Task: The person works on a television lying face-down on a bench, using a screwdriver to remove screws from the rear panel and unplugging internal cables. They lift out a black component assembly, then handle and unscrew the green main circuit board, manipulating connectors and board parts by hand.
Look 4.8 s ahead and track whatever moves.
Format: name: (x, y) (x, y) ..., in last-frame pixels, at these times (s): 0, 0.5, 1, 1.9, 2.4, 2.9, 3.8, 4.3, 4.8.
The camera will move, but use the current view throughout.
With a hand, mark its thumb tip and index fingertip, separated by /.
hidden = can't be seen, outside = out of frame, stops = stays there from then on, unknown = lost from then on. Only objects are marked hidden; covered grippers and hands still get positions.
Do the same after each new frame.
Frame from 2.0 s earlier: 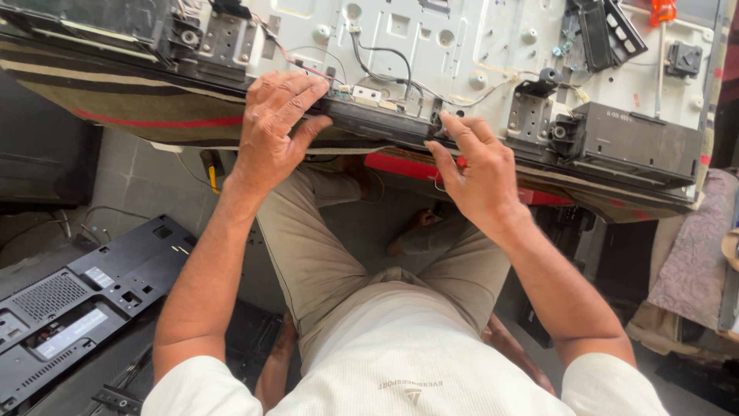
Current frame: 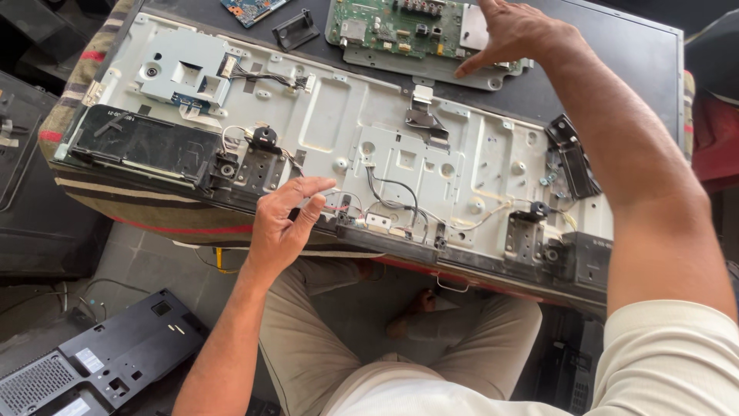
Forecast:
green main circuit board: (427, 30) (426, 41) (487, 46) (434, 140) (427, 136) (405, 131) (401, 132) stops
small red-handled screwdriver: hidden (493, 22) (549, 32) (535, 140) (511, 137) (481, 139) (475, 137) (488, 124) (477, 137)
thin red and black wire with white plug: (333, 206) (331, 205) (333, 206) (355, 189) (342, 202) hidden hidden hidden hidden
left hand: (325, 197)/(329, 183) (323, 198)/(328, 183) (323, 188)/(329, 177) (364, 192)/(356, 178) (351, 202)/(348, 198) (350, 197)/(348, 177) (379, 178)/(353, 184) (373, 182)/(354, 185) (370, 184)/(353, 190)
right hand: (459, 82)/outside (460, 73)/(490, 26) (506, 79)/(547, 32) (502, 176)/(506, 115) (476, 180)/(490, 116) (446, 177)/(467, 119) (443, 174)/(460, 110) (457, 173)/(476, 112) (449, 181)/(469, 115)

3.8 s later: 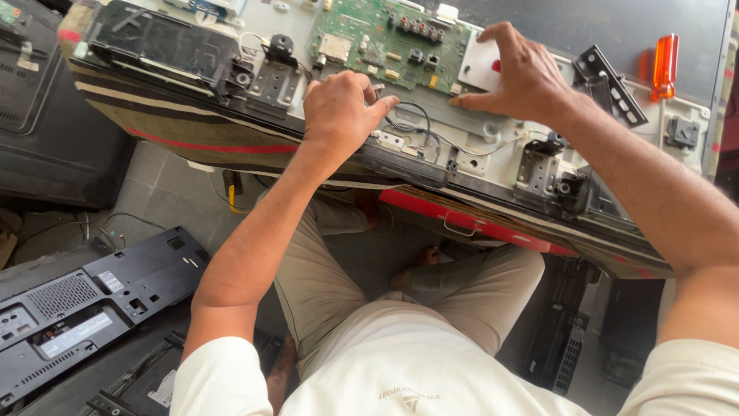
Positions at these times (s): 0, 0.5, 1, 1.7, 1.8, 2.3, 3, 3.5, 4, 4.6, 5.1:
small red-handled screwdriver: (497, 66) (512, 54) (499, 68) (507, 78) (508, 78) (496, 65) (483, 59) (479, 60) (476, 62) stops
left hand: (395, 102)/(369, 108) (389, 105)/(370, 109) (386, 107)/(368, 112) (386, 112)/(370, 115) (388, 110)/(371, 113) (390, 95)/(383, 87) (389, 95)/(376, 100) stops
right hand: (460, 105)/(484, 36) (474, 105)/(501, 42) (465, 114)/(493, 44) (471, 121)/(496, 43) (472, 120)/(493, 44) (458, 112)/(486, 38) (447, 111)/(480, 29) stops

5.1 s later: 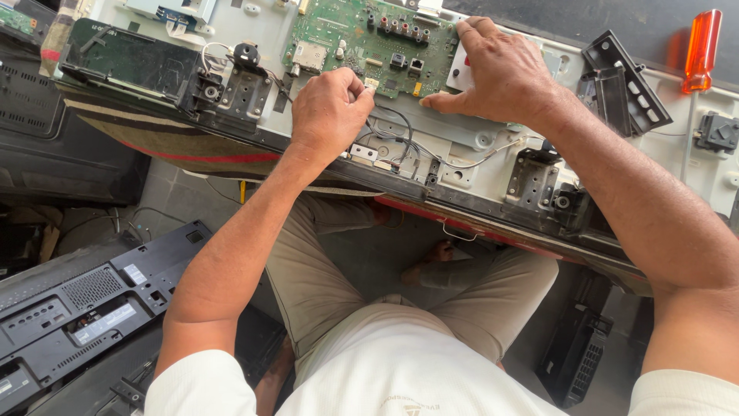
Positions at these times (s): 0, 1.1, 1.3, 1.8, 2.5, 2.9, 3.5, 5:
green main circuit board: (410, 61) (409, 60) (411, 57) (411, 56) (411, 57) (412, 57) (412, 57) (418, 48)
small red-handled screwdriver: (468, 60) (467, 62) (469, 59) (471, 57) (470, 60) (470, 59) (470, 59) (375, 82)
black cable with white plug: (394, 112) (392, 113) (385, 142) stops
thin red and black wire with white plug: hidden hidden (340, 124) (340, 128) (340, 119) (339, 119) (352, 115) (352, 104)
left hand: (371, 92)/(360, 103) (370, 75)/(353, 91) (316, 65)/(315, 70) (347, 154)/(351, 140) (340, 114)/(332, 114) (340, 118)/(329, 118) (351, 111)/(357, 100) (354, 110)/(332, 49)
right hand: (431, 111)/(469, 20) (429, 110)/(461, 21) (432, 106)/(464, 19) (434, 105)/(462, 20) (432, 104)/(461, 21) (433, 103)/(462, 19) (432, 103)/(462, 19) (360, 101)/(363, 100)

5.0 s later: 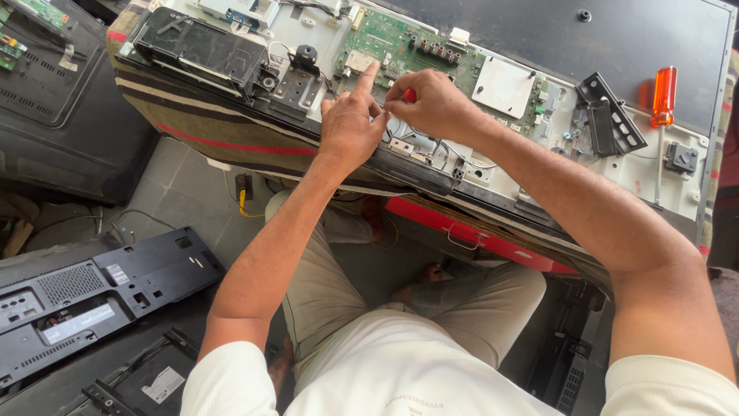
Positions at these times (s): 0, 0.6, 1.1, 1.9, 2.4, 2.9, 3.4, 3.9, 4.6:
small red-handled screwdriver: (409, 95) (413, 86) (418, 76) (416, 86) stops
thin red and black wire with white plug: (385, 112) (385, 108) (387, 100) stops
left hand: (385, 118)/(373, 65) (388, 115)/(384, 105) (393, 102)/(379, 99) (384, 95)/(375, 101) (383, 96)/(373, 103) (382, 97)/(373, 103) (383, 97)/(374, 103) (385, 94)/(375, 98) (388, 101)/(376, 95)
right hand: (395, 109)/(395, 109) (393, 104)/(397, 103) (394, 92)/(396, 92) (403, 90)/(398, 74) (399, 93)/(396, 76) (401, 93)/(396, 76) (400, 94)/(397, 78) stops

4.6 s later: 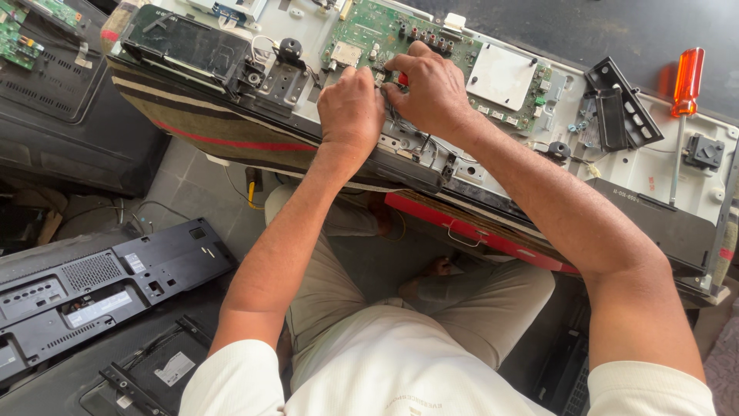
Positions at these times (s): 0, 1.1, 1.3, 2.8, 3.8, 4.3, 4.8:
small red-handled screwdriver: (403, 79) (401, 82) (400, 82) (405, 82) (386, 52) stops
thin red and black wire with white plug: (380, 90) (376, 88) (376, 89) (357, 109) stops
right hand: (387, 88)/(391, 67) (397, 89)/(389, 68) (397, 89)/(389, 69) (404, 81)/(392, 67) (354, 61)/(368, 24) stops

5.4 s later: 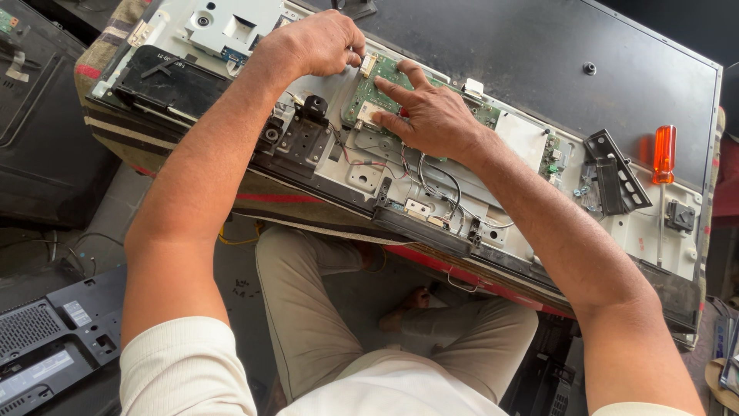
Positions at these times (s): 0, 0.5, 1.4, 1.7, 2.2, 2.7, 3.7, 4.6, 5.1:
small red-handled screwdriver: (404, 112) hidden hidden hidden hidden hidden hidden (455, 68) (495, 74)
black wire bundle with wide white connector: (356, 59) (357, 57) (356, 59) (353, 57) (347, 52) (348, 53) (347, 61) (306, 45) (306, 45)
left hand: (353, 58)/(361, 57) (358, 55)/(360, 55) (366, 60)/(359, 60) (366, 59)/(360, 55) (361, 64)/(359, 58) (365, 61)/(361, 60) (361, 70)/(366, 64) (375, 70)/(372, 67) (454, 86)/(447, 83)
right hand: (376, 117)/(379, 81) (376, 117)/(378, 79) (372, 117)/(376, 77) (371, 117)/(376, 76) (372, 117)/(375, 79) (371, 117)/(374, 78) (366, 117)/(370, 76) (428, 80)/(432, 68) (470, 88)/(473, 87)

